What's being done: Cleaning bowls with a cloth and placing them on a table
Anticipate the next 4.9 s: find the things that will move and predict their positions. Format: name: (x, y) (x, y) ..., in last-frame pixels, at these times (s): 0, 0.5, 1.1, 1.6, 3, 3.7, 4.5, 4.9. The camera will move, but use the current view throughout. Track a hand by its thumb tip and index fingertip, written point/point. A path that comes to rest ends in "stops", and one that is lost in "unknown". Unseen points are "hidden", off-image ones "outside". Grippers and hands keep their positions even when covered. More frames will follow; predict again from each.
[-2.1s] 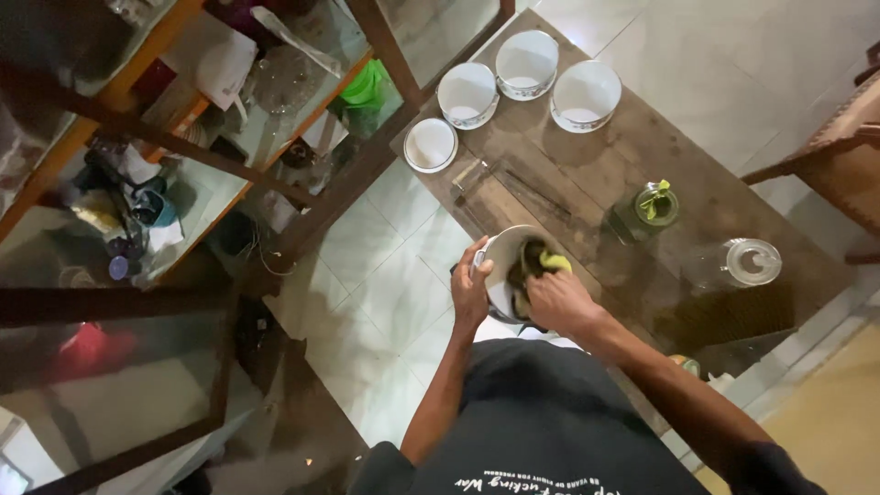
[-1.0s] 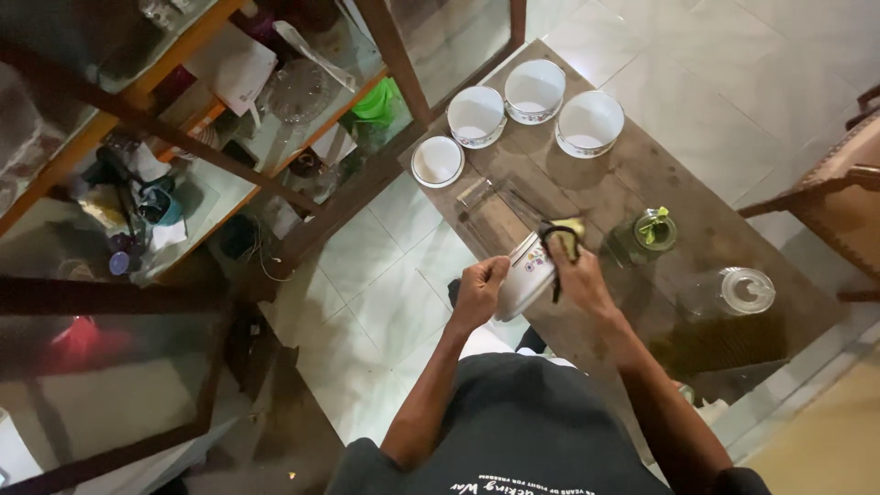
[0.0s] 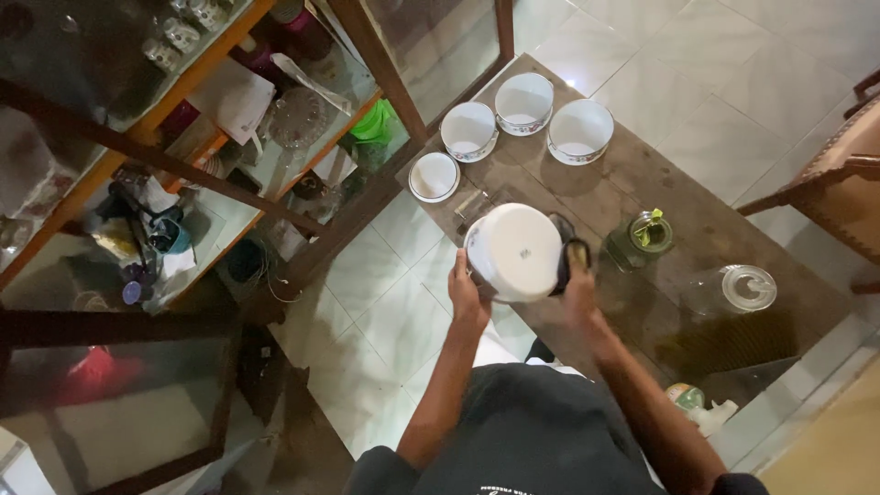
yellow and dark grey cloth: (569, 250) (510, 247) (497, 220) (513, 323) (568, 256) (543, 178) (571, 233) (585, 275)
white floral enamel bowl: (516, 253) (484, 226) (507, 273) (523, 252) (520, 237) (499, 157) (487, 146) (488, 152)
left hand: (462, 248)/(473, 249) (458, 240)/(456, 242) (473, 251)/(487, 263) (512, 274)/(507, 284) (535, 283)/(529, 285) (489, 192)/(465, 183) (468, 176)/(464, 182) (466, 179)/(463, 186)
right hand: (536, 293)/(566, 247) (485, 322)/(485, 289) (516, 234)/(514, 224) (524, 318)/(530, 263) (549, 253)/(554, 248) (539, 181)/(544, 183) (603, 206)/(598, 221) (631, 266)/(613, 275)

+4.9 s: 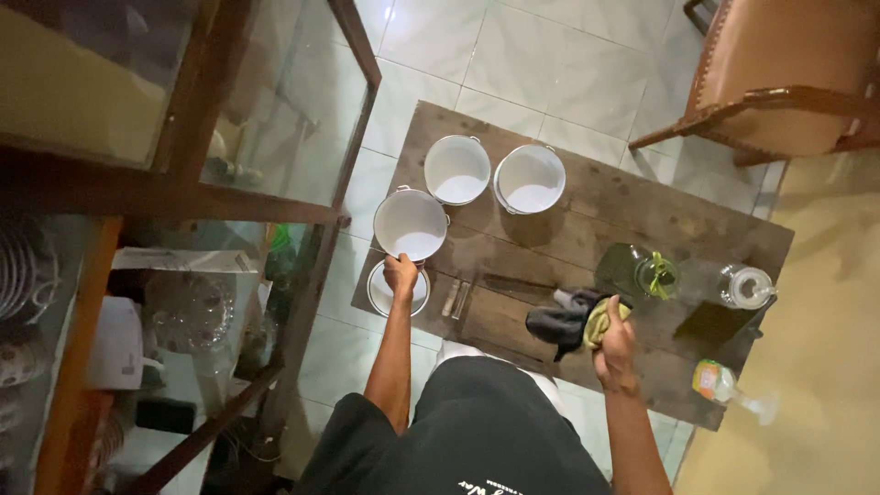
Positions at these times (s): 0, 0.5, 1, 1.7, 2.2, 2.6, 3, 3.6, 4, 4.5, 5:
yellow and dark grey cloth: (576, 322) (579, 315) (598, 338) (572, 325) (560, 330) (553, 328) (530, 379) (536, 351) (537, 369) (536, 387) (540, 396)
white floral enamel bowl: (410, 226) (377, 263) stops
white floral enamel bowl: (529, 180) (529, 180) (529, 180) (546, 285) (509, 348) (534, 391) (535, 383) (544, 367) (540, 365) (540, 383) (538, 379)
left hand: (399, 255)/(399, 260) (412, 261)/(403, 261) (530, 218)/(538, 205) (529, 324)/(533, 323) (483, 371)/(460, 352) (518, 399)/(491, 371) (502, 384)/(494, 355) (521, 381)/(487, 356) (494, 383)/(475, 355) (509, 415)/(489, 371) (528, 402)/(486, 371)
right hand: (614, 299)/(599, 308) (600, 316)/(593, 310) (612, 356)/(604, 337) (560, 293)/(557, 304) (545, 337)/(557, 323) (543, 325)/(544, 341) (516, 418)/(520, 413) (515, 382)/(509, 369) (534, 405)/(530, 393) (526, 429)/(525, 418) (525, 401)/(517, 410)

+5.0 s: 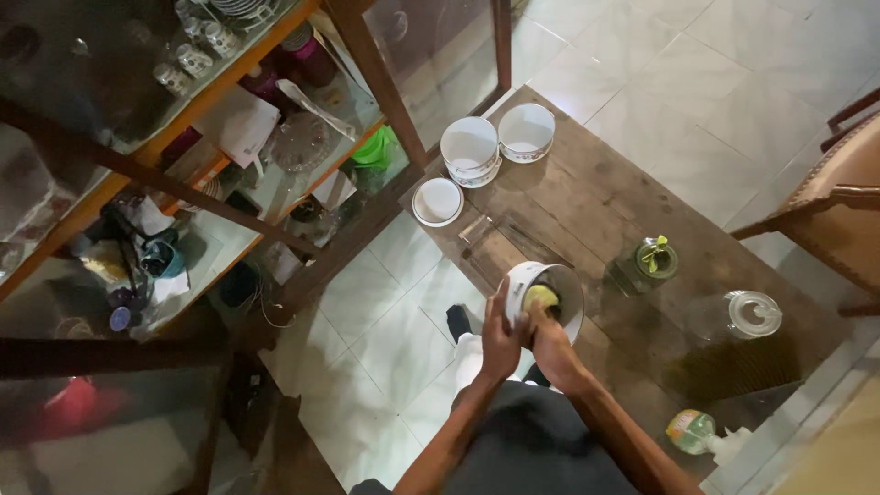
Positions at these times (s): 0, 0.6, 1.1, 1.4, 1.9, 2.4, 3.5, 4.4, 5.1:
yellow and dark grey cloth: (540, 301) (539, 301) (528, 336) (544, 303) (545, 299) (536, 318) (582, 298) (533, 260) (587, 266)
white floral enamel bowl: (543, 302) (528, 299) (539, 331) (530, 311) (519, 336) (523, 302) (544, 324) (513, 296) (521, 273)
left hand: (526, 313)/(504, 276) (511, 318)/(491, 282) (506, 301)/(516, 289) (522, 330)/(496, 285) (498, 304)/(506, 287) (483, 296)/(492, 298) (498, 314)/(498, 345) (494, 288)/(507, 293) (473, 267)/(480, 273)
right hand: (527, 297)/(515, 307) (511, 314)/(508, 323) (494, 355)/(518, 362) (521, 306)/(512, 319) (521, 351)/(536, 337) (511, 347)/(517, 341) (558, 335)/(551, 316) (499, 310)/(508, 286) (568, 294)/(570, 280)

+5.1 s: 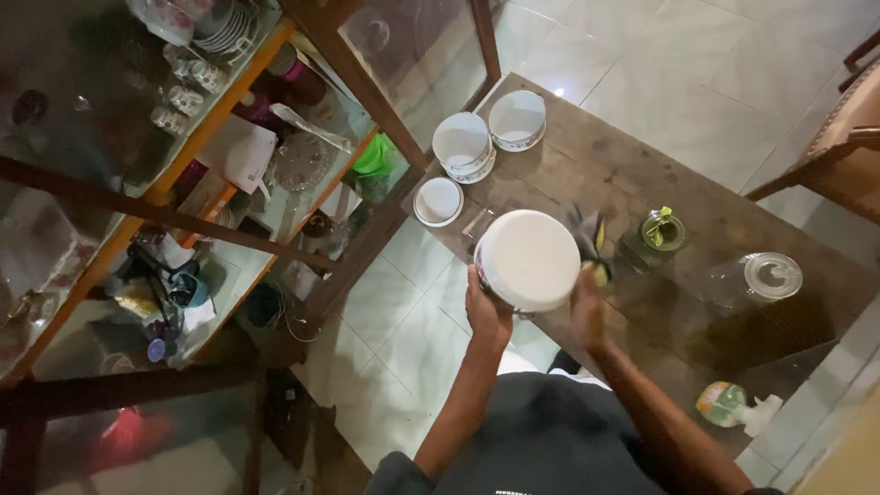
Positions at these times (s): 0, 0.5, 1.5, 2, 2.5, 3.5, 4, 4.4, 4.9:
yellow and dark grey cloth: (590, 247) (545, 252) (544, 272) (553, 212) (541, 318) (566, 243) (522, 188) (519, 182) (552, 203)
white floral enamel bowl: (527, 260) (502, 257) (504, 251) (539, 283) (537, 263) (511, 246) (469, 166) (460, 141) (468, 144)
left hand: (472, 262)/(482, 265) (467, 264)/(491, 272) (469, 259)/(494, 267) (494, 262)/(499, 276) (536, 290)/(539, 298) (500, 261)/(470, 243) (451, 199)/(438, 187) (446, 178)/(433, 166) (450, 180)/(437, 169)
right hand: (573, 279)/(573, 263) (521, 304)/(527, 285) (535, 280)/(527, 285) (521, 257)/(525, 230) (541, 261)/(513, 266) (552, 243)/(566, 260) (505, 175)/(530, 189) (522, 164)/(541, 175) (560, 188)/(573, 202)

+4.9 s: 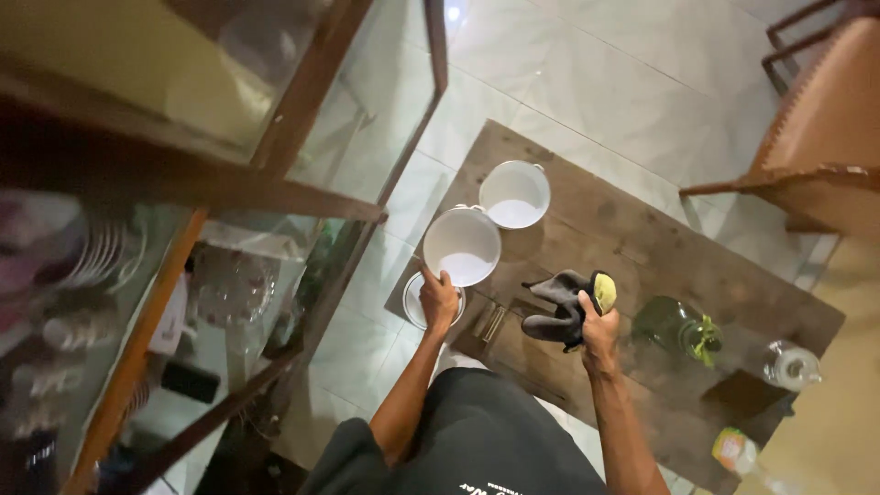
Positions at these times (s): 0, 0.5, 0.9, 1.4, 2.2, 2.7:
yellow and dark grey cloth: (568, 305) (597, 348) (607, 399) (639, 363) (646, 406) (579, 449)
white floral enamel bowl: (514, 194) (514, 194) (527, 210) (595, 337) (564, 455) (592, 458)
left hand: (441, 275)/(422, 262) (550, 301)/(547, 291) (537, 244)/(540, 245) (563, 374)/(579, 371) (533, 453)/(503, 426) (566, 457)/(542, 420)
right hand: (577, 292)/(588, 299) (612, 339)/(624, 339) (623, 391)/(629, 396) (609, 351)/(619, 344) (648, 411)/(648, 390) (558, 486)/(577, 493)

